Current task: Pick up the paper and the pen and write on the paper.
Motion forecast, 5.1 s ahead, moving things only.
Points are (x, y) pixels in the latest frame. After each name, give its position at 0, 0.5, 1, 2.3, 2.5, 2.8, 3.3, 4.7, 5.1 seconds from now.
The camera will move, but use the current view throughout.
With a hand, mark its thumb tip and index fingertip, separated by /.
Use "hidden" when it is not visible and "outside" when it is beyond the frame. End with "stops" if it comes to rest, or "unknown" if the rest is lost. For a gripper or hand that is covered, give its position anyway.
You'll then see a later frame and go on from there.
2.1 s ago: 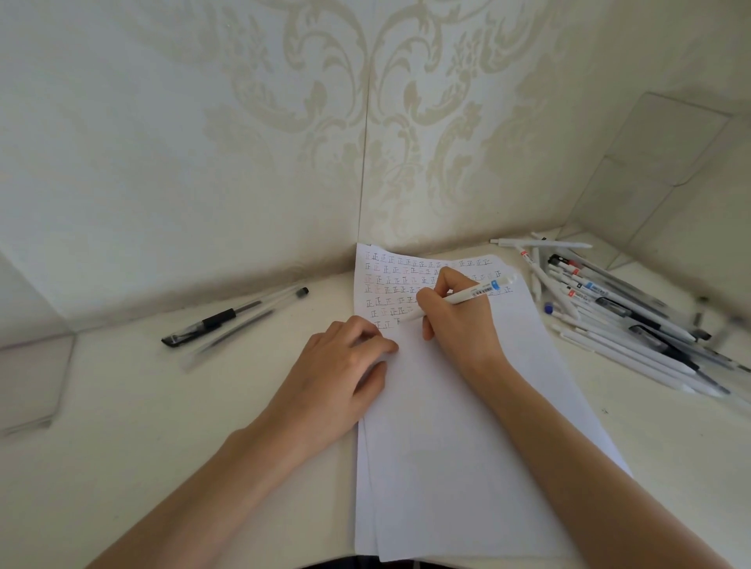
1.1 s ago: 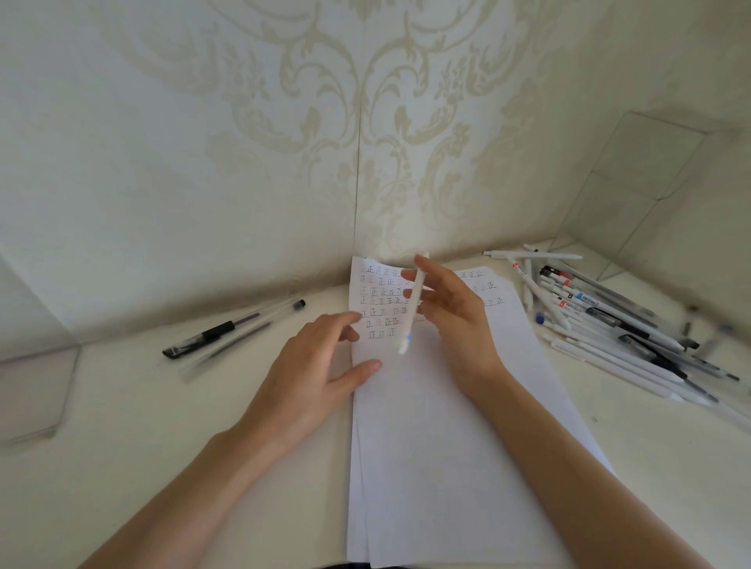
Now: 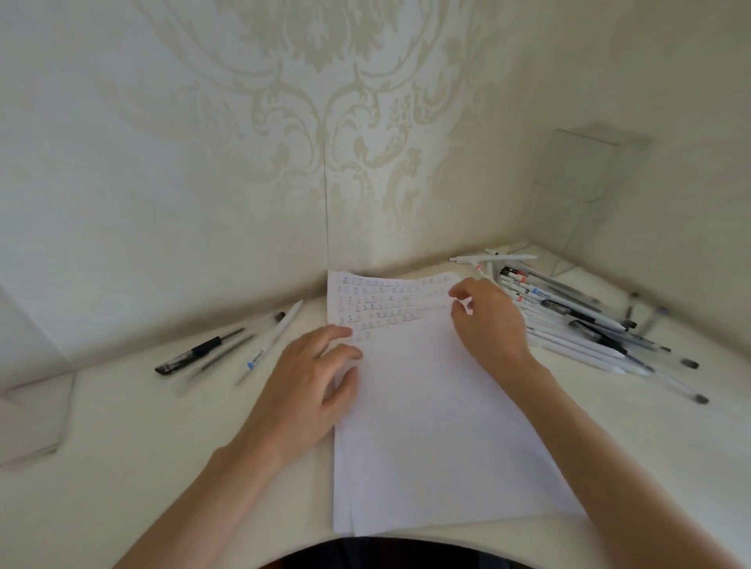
white pen with red label: hidden (505, 307) (481, 319) (419, 301) (419, 301) (419, 300) (422, 300) (301, 342) (307, 346)
left hand: (353, 370)/(354, 363) (375, 387)/(375, 363) (364, 379)/(363, 365) (392, 405)/(390, 356) (388, 404)/(391, 357) (388, 402)/(390, 358) (387, 404)/(391, 356) (341, 393)/(327, 352) (326, 364)/(329, 347)
right hand: (460, 300)/(450, 291) (510, 312)/(509, 309) (422, 311)/(448, 322) (388, 309)/(402, 314) (389, 310)/(402, 314) (390, 310)/(404, 314) (390, 310)/(408, 313) (375, 299)/(368, 286) (471, 309)/(457, 303)

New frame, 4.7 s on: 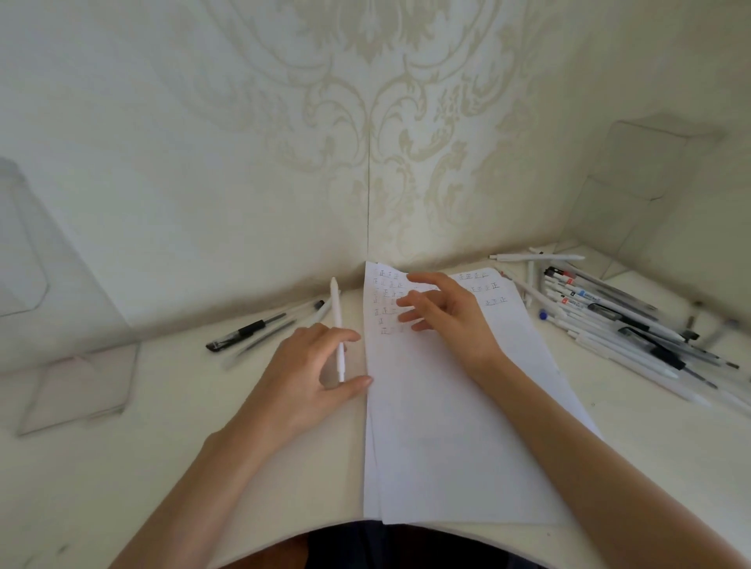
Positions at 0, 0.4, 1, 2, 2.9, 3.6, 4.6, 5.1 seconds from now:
white pen with red label: hidden hidden (566, 310) (460, 293) (461, 297) (462, 295) (412, 330) (305, 327)
left hand: (374, 381)/(362, 340) (360, 352)/(363, 336) (411, 358)/(415, 354) (409, 362)/(416, 357) (408, 361)/(419, 353) (409, 360)/(419, 355) (421, 378)/(421, 346) (327, 370)/(319, 354)
right hand: (412, 292)/(405, 278) (510, 307)/(495, 301) (556, 309)/(560, 316) (424, 286)/(432, 289) (425, 309)/(448, 307) (426, 309)/(447, 308) (414, 304)/(409, 283) (492, 310)/(472, 305)

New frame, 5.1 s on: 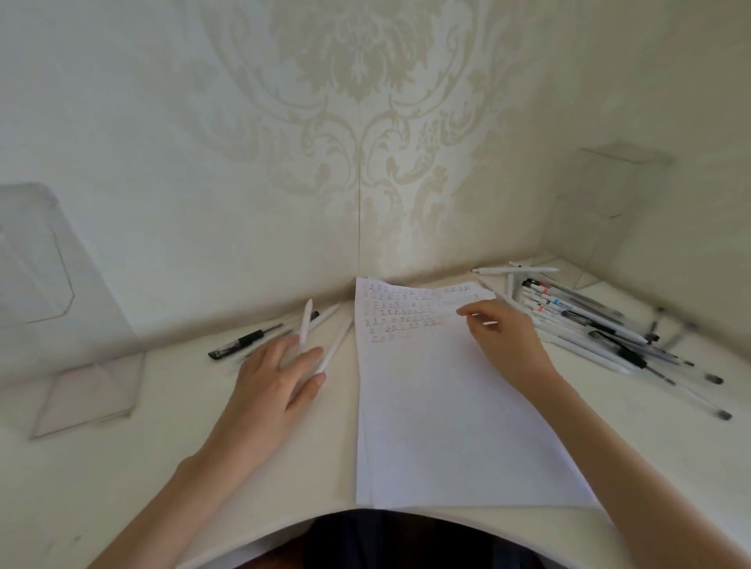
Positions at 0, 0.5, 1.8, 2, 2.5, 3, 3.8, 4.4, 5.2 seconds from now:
white retractable pen: hidden (518, 292) (490, 316) (446, 305) (465, 309) (455, 307) (450, 309) (429, 344) (312, 337)
left hand: (323, 372)/(316, 360) (394, 368)/(393, 371) (392, 373)/(396, 366) (414, 390)/(420, 363) (415, 394)/(417, 372) (415, 394)/(422, 364) (414, 393)/(424, 359) (411, 391)/(402, 325) (314, 357)/(326, 340)
right hand: (474, 317)/(456, 313) (523, 292)/(523, 305) (471, 283)/(458, 281) (429, 278)/(417, 299) (418, 315)/(437, 318) (417, 319)/(433, 322) (416, 323)/(432, 323) (436, 315)/(420, 288) (395, 320)/(387, 300)

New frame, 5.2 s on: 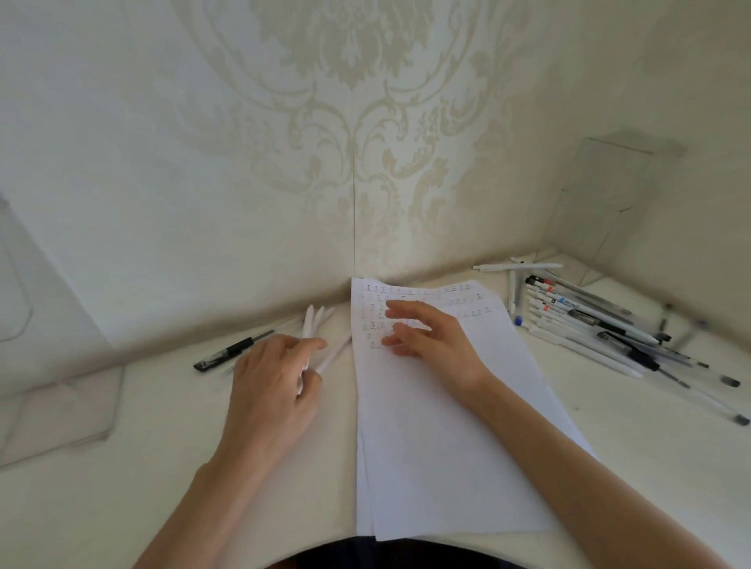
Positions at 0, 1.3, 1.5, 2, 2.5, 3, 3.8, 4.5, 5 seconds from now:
white pen with black label: hidden (521, 312) (486, 293) (475, 312) (473, 310) (473, 311) (438, 327) (362, 346) hidden
left hand: (308, 369)/(321, 348) (447, 405)/(439, 377) (441, 405)/(438, 376) (443, 403)/(444, 368) (444, 403)/(444, 367) (441, 403)/(445, 364) (441, 392)/(412, 333) (394, 370)/(388, 340) (384, 371)/(381, 356)
right hand: (395, 326)/(386, 304) (497, 297)/(509, 294) (481, 255)/(458, 283) (430, 315)/(450, 321) (439, 319)/(450, 325) (439, 319)/(450, 328) (443, 319)/(432, 288) (433, 301)/(424, 277) (517, 304)/(531, 312)

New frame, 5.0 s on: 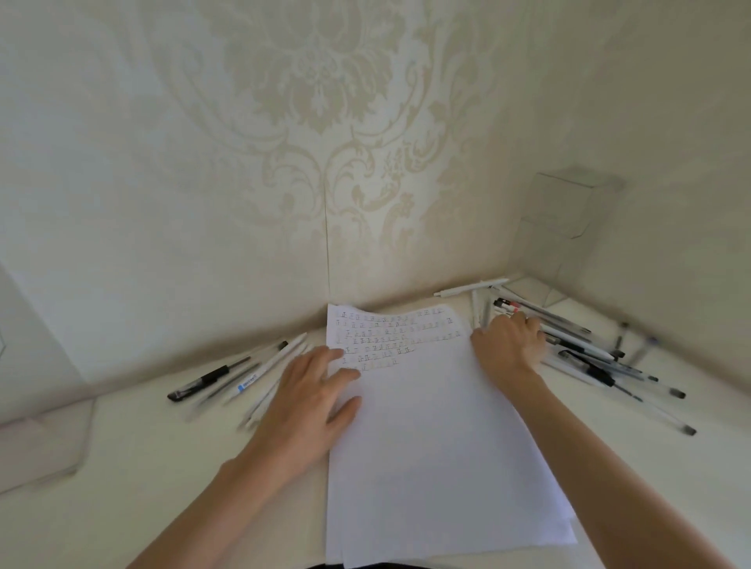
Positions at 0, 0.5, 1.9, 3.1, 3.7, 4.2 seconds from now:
clear pen with blue end: (487, 311) (391, 324) (473, 336) (432, 334) (407, 356) (473, 409)
left hand: (355, 395)/(353, 380) (371, 383)/(361, 356) (393, 387)/(374, 365) (370, 378)/(355, 327) (375, 380)/(362, 387) (428, 426)/(411, 440)
right hand: (484, 326)/(498, 333) (442, 341)/(444, 342) (434, 331)/(429, 336) (399, 311)/(387, 347) (366, 343)/(390, 369) (417, 390)/(441, 424)

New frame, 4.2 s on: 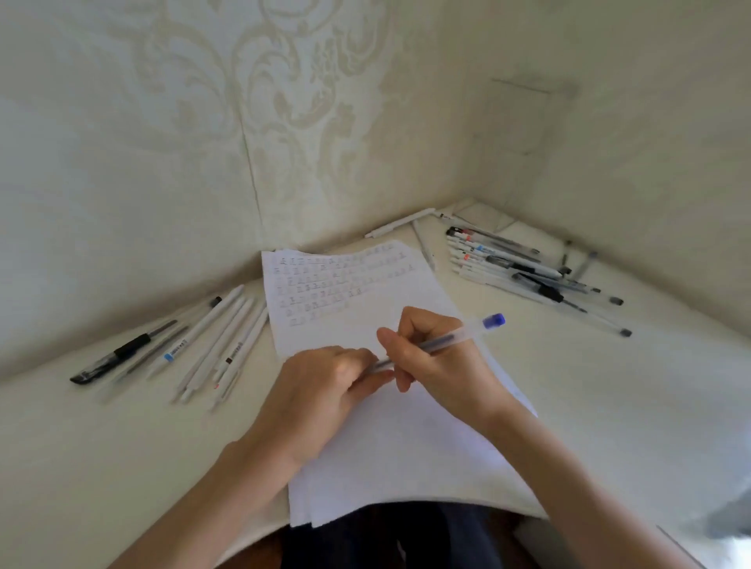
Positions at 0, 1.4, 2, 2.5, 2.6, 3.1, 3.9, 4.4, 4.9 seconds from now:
white pen with black label: hidden hidden (513, 279) (482, 272) (444, 250) (410, 270) (394, 261) (394, 260) (406, 276)
left hand: (393, 368)/(376, 384) (450, 345)/(434, 324) (395, 334)/(393, 329) (369, 349)/(370, 340) (367, 350)/(369, 340) (369, 350)/(371, 337) (367, 349)/(371, 335) (367, 349)/(371, 335) (363, 340)/(362, 328)
right hand: (377, 332)/(407, 364) (533, 298)/(522, 301) (494, 272)/(492, 269) (419, 275)/(464, 285) (413, 246)/(438, 258) (361, 263)/(373, 271) (359, 286)/(377, 283) (358, 286)/(375, 286) (351, 259)/(360, 266)

